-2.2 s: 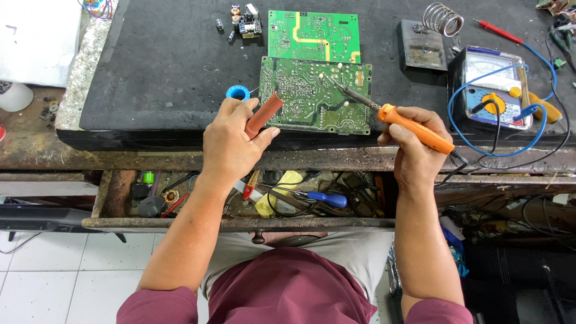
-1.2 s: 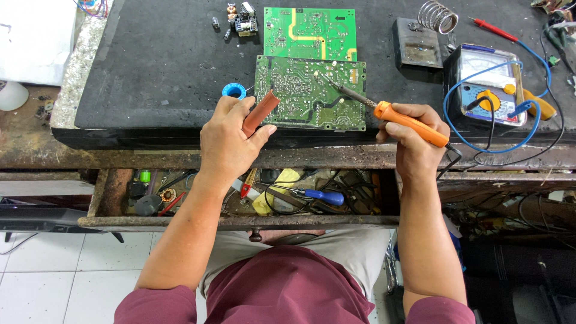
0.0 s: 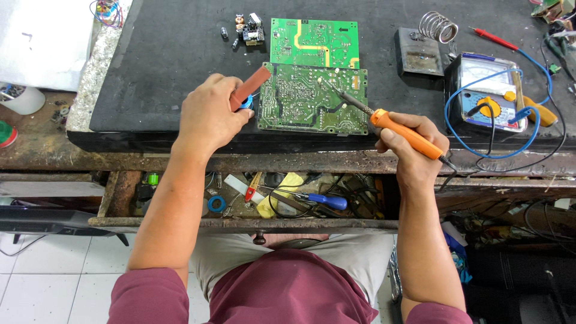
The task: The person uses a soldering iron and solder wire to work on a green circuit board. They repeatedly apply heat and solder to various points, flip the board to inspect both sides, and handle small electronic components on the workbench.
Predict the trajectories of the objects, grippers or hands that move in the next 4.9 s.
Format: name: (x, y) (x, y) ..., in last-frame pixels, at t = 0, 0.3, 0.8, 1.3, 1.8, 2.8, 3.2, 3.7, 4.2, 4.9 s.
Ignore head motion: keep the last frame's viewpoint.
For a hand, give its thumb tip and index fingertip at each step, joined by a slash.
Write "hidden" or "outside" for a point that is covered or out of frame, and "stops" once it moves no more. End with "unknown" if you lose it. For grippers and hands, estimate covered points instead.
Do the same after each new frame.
red desoldering pump: (237, 97) (231, 95) (290, 86) (214, 76) (251, 107) (259, 60) (296, 22) (291, 44) (307, 27) (311, 31)
blue solder wire spool: (246, 102) (239, 98) (295, 83) (220, 80) (207, 92) stops
left hand: (249, 114)/(241, 90) (242, 105)/(233, 91) (297, 98)/(295, 70) (228, 89)/(213, 71) (269, 121)/(252, 95) (281, 69)/(269, 66) (304, 22)/(315, 39) (293, 18)/(308, 16) outside/(314, 1) (320, 5)/(322, 5)
right hand: (384, 131)/(394, 116) (383, 131)/(394, 116) (386, 132)/(392, 119) (392, 125)/(394, 115) (386, 124)/(395, 112) (376, 126)/(383, 116) stops

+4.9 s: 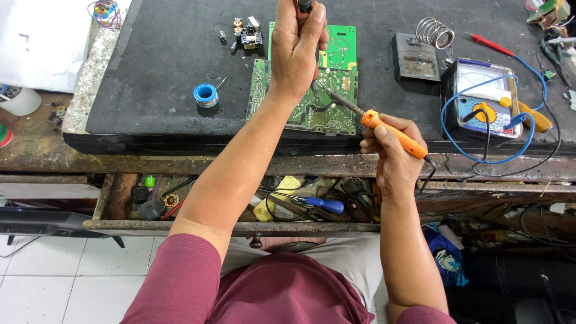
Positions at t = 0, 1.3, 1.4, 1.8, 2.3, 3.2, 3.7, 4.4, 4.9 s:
orange soldering iron: (374, 122) (369, 125) (369, 125) (432, 125) (408, 122) (381, 115) stops
red desoldering pump: (310, 36) (311, 41) (311, 42) (346, 37) (286, 46) (263, 104) (245, 106) stops
left hand: (318, 11)/(320, 11) (318, 9)/(322, 5) (318, 9)/(322, 7) (363, 48)/(363, 46) (299, 52)/(309, 48) (284, 122)/(260, 98) (264, 118)/(243, 99) (260, 113)/(242, 97) (260, 113)/(243, 99)
right hand: (379, 127)/(381, 120) (368, 134)/(376, 122) (368, 134)/(377, 122) (437, 134)/(443, 125) (407, 133)/(420, 121) (382, 114)/(388, 109) (378, 117)/(387, 109) (381, 114)/(388, 106) (377, 117)/(385, 109)

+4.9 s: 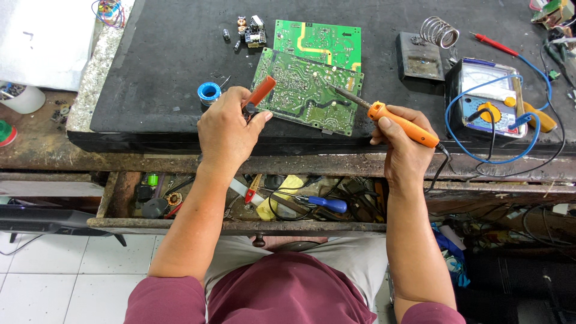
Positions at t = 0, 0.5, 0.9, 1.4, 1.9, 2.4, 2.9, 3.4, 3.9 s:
orange soldering iron: (383, 113) (381, 112) (380, 114) (380, 116) (381, 116) (381, 116) (374, 121) stops
red desoldering pump: (251, 106) (248, 103) (210, 83) (288, 73) (303, 79) stops
blue solder wire spool: (209, 94) (209, 94) (213, 92) (291, 81) (309, 85) stops
left hand: (265, 113)/(248, 98) (265, 116)/(247, 98) (223, 105)/(211, 80) (292, 90)/(290, 67) (305, 90)/(307, 73) (307, 94)/(309, 75) (308, 94)/(309, 75) (308, 92)/(310, 75) (306, 88)/(308, 74)
right hand: (382, 117)/(390, 109) (381, 119)/(390, 107) (379, 120)/(389, 109) (382, 123)/(386, 113) (383, 123)/(388, 114) (382, 123)/(388, 114) (371, 131)/(383, 118) (364, 135)/(374, 120) (365, 135)/(375, 120)

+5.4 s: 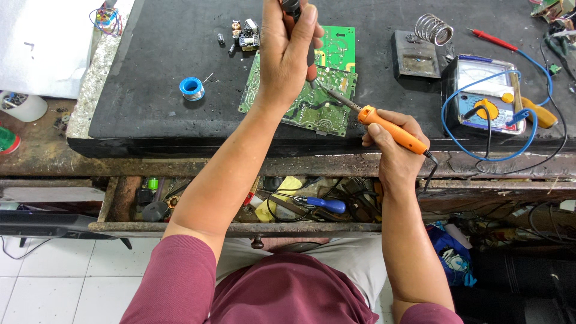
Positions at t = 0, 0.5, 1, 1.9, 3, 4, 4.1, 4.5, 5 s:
orange soldering iron: (372, 117) (371, 118) (371, 117) (388, 120) (372, 119) stops
red desoldering pump: (301, 38) (304, 36) (304, 34) (285, 90) (180, 74) (278, 82) (284, 82) (288, 85) (289, 84)
blue solder wire spool: (192, 89) (192, 89) (192, 89) (192, 89) (192, 89) (279, 82) (284, 79) (297, 76) (300, 76)
left hand: (309, 12)/(309, 8) (310, 12)/(315, 11) (309, 7)/(313, 9) (267, 77)/(300, 119) (207, 95)/(177, 68) (281, 89)/(285, 73) (286, 88)/(290, 70) (292, 87)/(298, 69) (293, 84)/(301, 70)
right hand: (373, 126)/(379, 115) (372, 125)/(378, 114) (371, 125)/(377, 115) (391, 126)/(398, 118) (369, 130)/(382, 115) stops

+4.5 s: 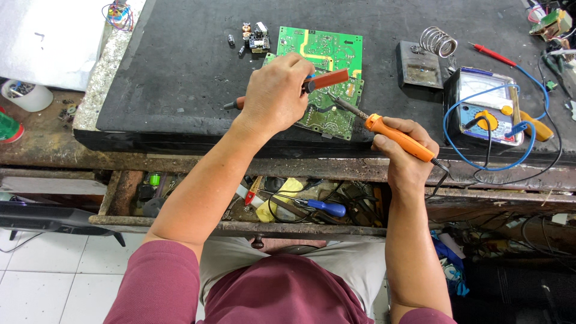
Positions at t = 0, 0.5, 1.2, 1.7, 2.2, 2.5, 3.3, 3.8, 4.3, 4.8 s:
red desoldering pump: (299, 88) (300, 87) (299, 88) (300, 88) (299, 90) (226, 65) (210, 39) (305, 40) (325, 40) (343, 30)
blue solder wire spool: (310, 79) (312, 79) (311, 80) (311, 81) (310, 81) (235, 68) (206, 76) (190, 82) stops
left hand: (302, 90)/(310, 73) (304, 88)/(312, 74) (303, 89)/(311, 76) (304, 91)/(311, 78) (304, 92)/(308, 80) (238, 73)/(229, 58) (239, 47)/(217, 38) (318, 29)/(316, 22) (333, 18)/(337, 7) (353, 32)/(356, 22)

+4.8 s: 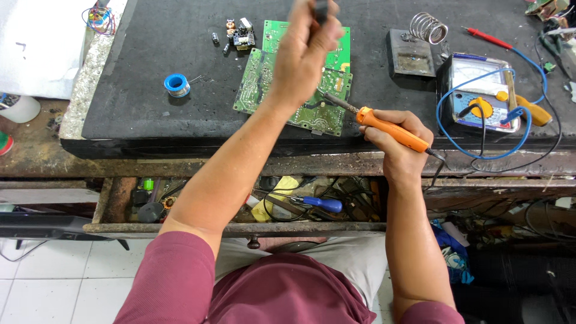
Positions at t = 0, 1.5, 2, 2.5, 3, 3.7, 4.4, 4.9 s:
orange soldering iron: (370, 119) (408, 44) (433, 54) (434, 69) (440, 66) (422, 61) (409, 73) (416, 76)
red desoldering pump: (319, 22) (217, 82) stops
dark green and brown circuit board: (295, 94) (319, 49) (357, 48) (362, 54) (365, 53) (329, 77) (324, 87) (334, 93)
left hand: (332, 24)/(336, 13) (274, 60)/(270, 53) (314, 97)/(302, 93) (224, 28)/(226, 19) (310, 39)/(299, 10) (289, 87)/(277, 61) (281, 88)/(268, 73) (283, 89)/(276, 69)
right hand: (366, 130)/(375, 115) (387, 60)/(388, 53) (412, 65)/(416, 61) (411, 83)/(418, 78) (416, 79)/(426, 74) (400, 76)/(414, 66) (386, 85)/(401, 75) (390, 95)/(407, 81)

